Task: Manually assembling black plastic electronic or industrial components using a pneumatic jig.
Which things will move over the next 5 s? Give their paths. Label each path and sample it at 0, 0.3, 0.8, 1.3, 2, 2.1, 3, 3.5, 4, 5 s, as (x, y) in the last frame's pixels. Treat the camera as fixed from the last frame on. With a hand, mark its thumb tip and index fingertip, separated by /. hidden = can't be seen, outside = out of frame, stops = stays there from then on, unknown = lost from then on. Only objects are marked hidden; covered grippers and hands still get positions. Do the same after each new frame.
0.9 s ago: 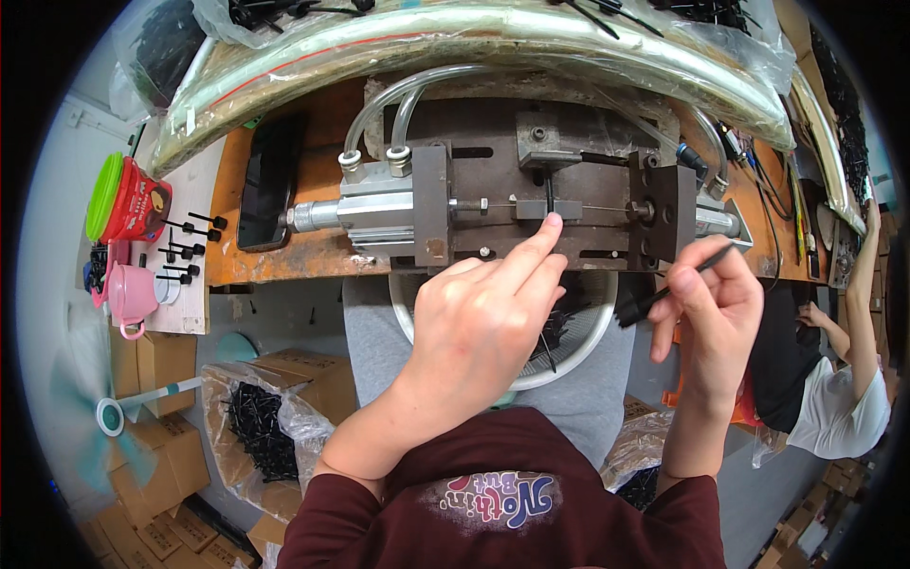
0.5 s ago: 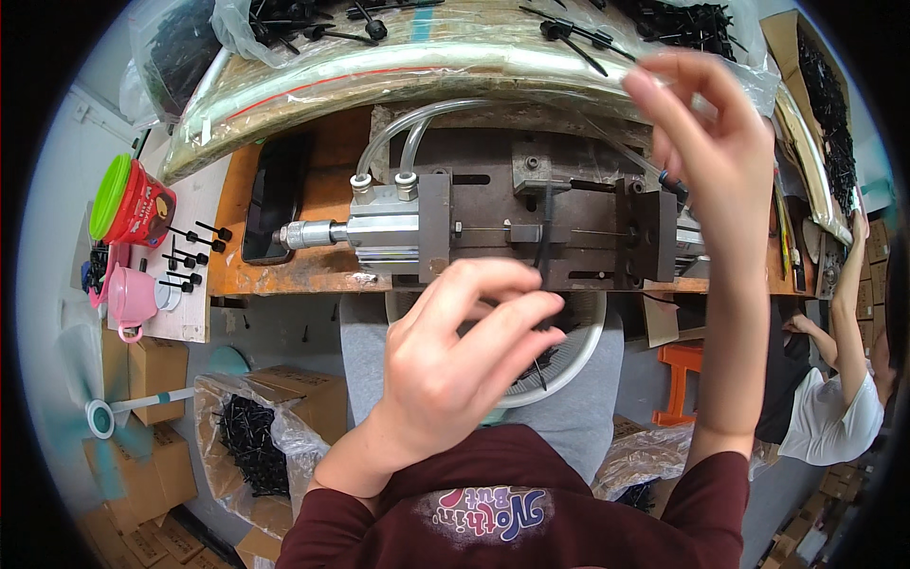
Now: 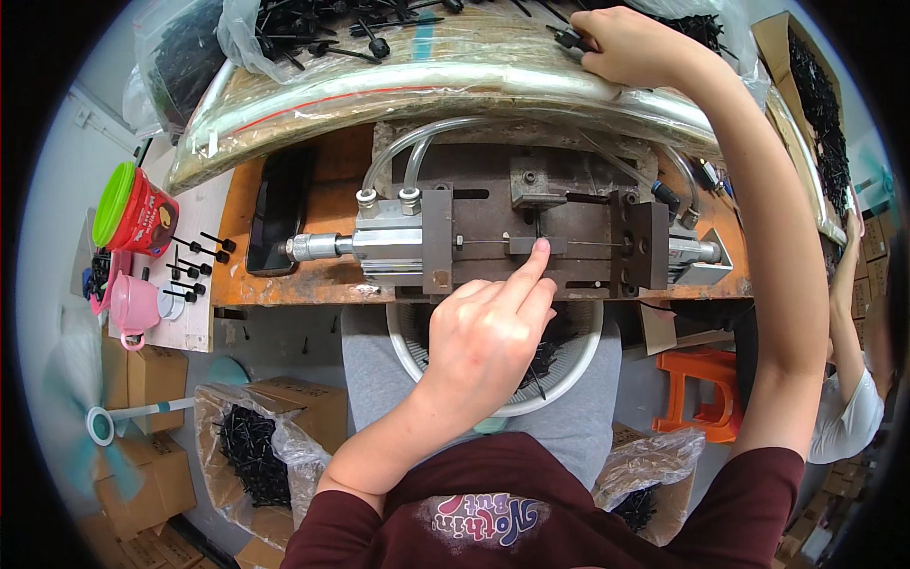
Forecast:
black plastic stem with cap: (539, 228) (539, 225) (546, 265) (508, 407) (576, 369) (576, 367) (559, 386) (570, 359) (455, 360) (380, 330)
bunch of black plastic stems: (572, 41) (642, 53) (660, 268) (614, 300) (662, 344) (662, 342) (642, 336) (649, 297) (534, 232) hidden
black plastic stem with cap: hidden hidden hidden (568, 316) (537, 236) (537, 234) hidden hidden hidden hidden
left hand: (544, 316)/(541, 292) (539, 318)/(538, 294) (544, 319)/(542, 305) (557, 381)/(562, 343) (530, 325)/(536, 299) (529, 326)/(535, 299) (534, 339)/(542, 310) (532, 321)/(534, 294) (522, 416)/(509, 352) (515, 428)/(509, 460)
right hand: (594, 65)/(597, 50) (618, 41)/(628, 36) (626, 277)/(635, 261) (577, 325)/(580, 311) (636, 331)/(643, 315) (635, 332)/(646, 314) (606, 314)/(637, 272) (612, 343)/(646, 307) (549, 326)/(542, 297) (625, 307)/(619, 315)

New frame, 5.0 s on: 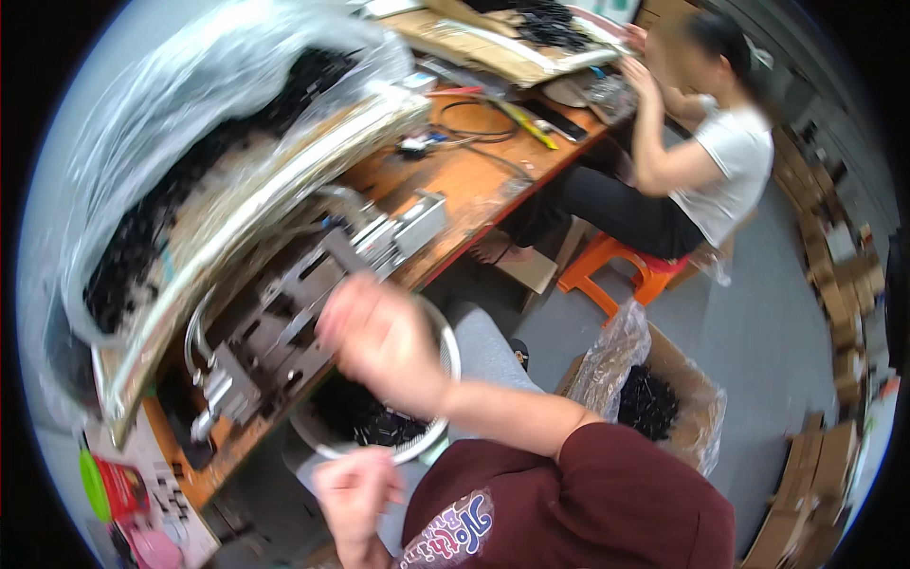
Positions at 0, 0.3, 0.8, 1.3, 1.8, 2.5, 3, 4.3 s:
black plastic stem with cap: (232, 445) (209, 447) hidden hidden hidden hidden hidden hidden
black plastic stem with cap: (165, 477) (165, 477) (165, 477) (164, 485) (168, 499) (364, 413) stops
left hand: (373, 449)/(397, 472) (221, 449)/(225, 428) unknown
right hand: (331, 327)/(338, 333) (377, 289)/(357, 278) (398, 347)/(392, 334) (397, 345)/(388, 337) (384, 365)/(373, 357) (339, 366)/(341, 384) (341, 380)/(337, 390) (352, 391)/(339, 380)

